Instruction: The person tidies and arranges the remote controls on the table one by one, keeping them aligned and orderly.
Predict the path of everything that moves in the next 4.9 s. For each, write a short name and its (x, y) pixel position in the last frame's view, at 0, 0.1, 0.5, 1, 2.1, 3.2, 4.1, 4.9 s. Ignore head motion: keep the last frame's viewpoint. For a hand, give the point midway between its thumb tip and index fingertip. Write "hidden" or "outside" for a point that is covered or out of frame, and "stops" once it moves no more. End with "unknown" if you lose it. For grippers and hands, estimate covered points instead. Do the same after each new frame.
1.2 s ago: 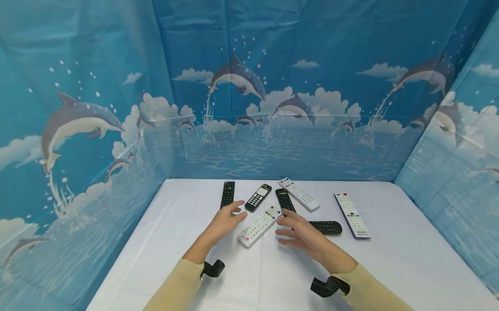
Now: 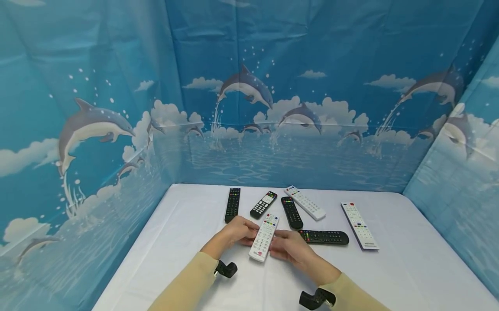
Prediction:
white remote with red logo: (264, 238) (264, 238) (265, 237) (261, 233) (225, 239) (203, 246) stops
left hand: (266, 232) (267, 233) (267, 233) (262, 231) (226, 235) (206, 243) stops
right hand: (280, 238) (280, 238) (280, 238) (276, 234) (241, 235) (221, 242) stops

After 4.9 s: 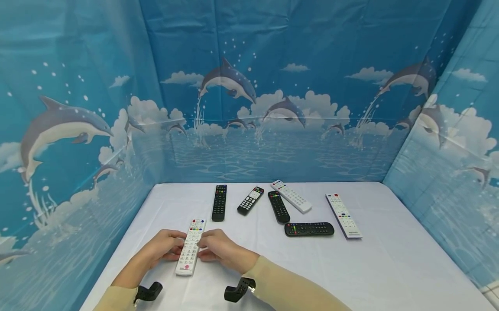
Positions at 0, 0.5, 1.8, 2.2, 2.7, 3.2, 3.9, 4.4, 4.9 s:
left hand: (193, 240) (193, 239) (212, 188) (214, 191) (219, 196) (221, 204) stops
right hand: (206, 242) (207, 241) (231, 190) (239, 193) (236, 199) stops

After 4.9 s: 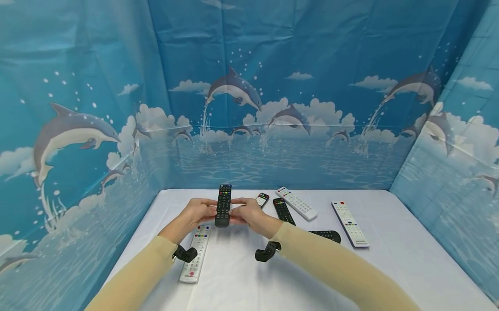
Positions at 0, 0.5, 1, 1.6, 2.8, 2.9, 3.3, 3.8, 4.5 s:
long black rectangular remote: (223, 206) (223, 218) (220, 234) (219, 250) (216, 254) stops
left hand: (225, 208) (224, 221) (220, 233) (219, 246) (218, 245) (218, 246) (218, 246) (218, 232) (238, 203)
right hand: (238, 207) (237, 219) (236, 234) (234, 248) (233, 251) (233, 252) (233, 253) (237, 243) (255, 208)

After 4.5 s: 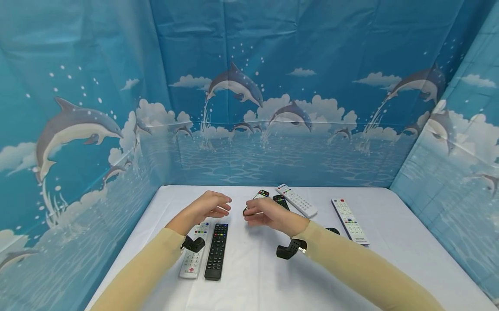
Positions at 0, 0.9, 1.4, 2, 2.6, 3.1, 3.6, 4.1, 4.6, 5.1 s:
small black remote with white buttons: (256, 203) (255, 204) (255, 207) (253, 203) (251, 203) (247, 206) (243, 218) (238, 233) (237, 244) (236, 248)
left hand: (238, 200) (255, 197) (257, 205) (256, 204) (252, 203) (249, 206) (244, 217) (241, 233) (240, 242) (239, 245)
right hand: (255, 206) (270, 198) (269, 204) (267, 203) (264, 202) (262, 203) (259, 214) (255, 228) (253, 240) (252, 244)

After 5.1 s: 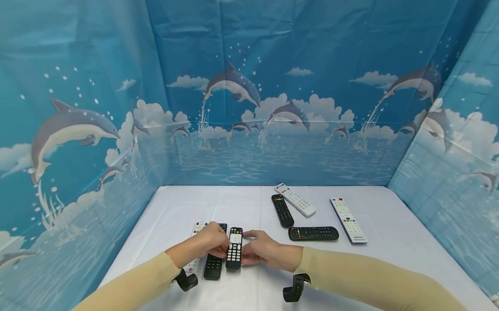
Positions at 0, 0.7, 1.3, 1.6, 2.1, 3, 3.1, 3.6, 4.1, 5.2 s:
left hand: (237, 245) (236, 241) (225, 239) (227, 243) (227, 244) (250, 214) (257, 206) (271, 195) (278, 201) (282, 213)
right hand: (251, 244) (252, 244) (252, 244) (252, 244) (252, 244) (263, 222) (267, 218) (289, 203) (301, 201) (295, 212)

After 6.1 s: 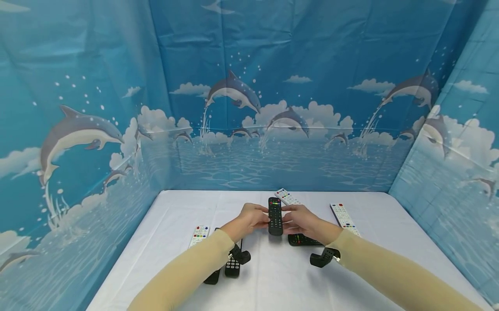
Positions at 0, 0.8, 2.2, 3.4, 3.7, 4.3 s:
black rounded remote: (275, 216) (264, 223) (253, 249) (253, 256) stops
left hand: (278, 216) (266, 221) (253, 246) stops
right hand: (291, 214) (279, 221) (269, 245) (270, 251) stops

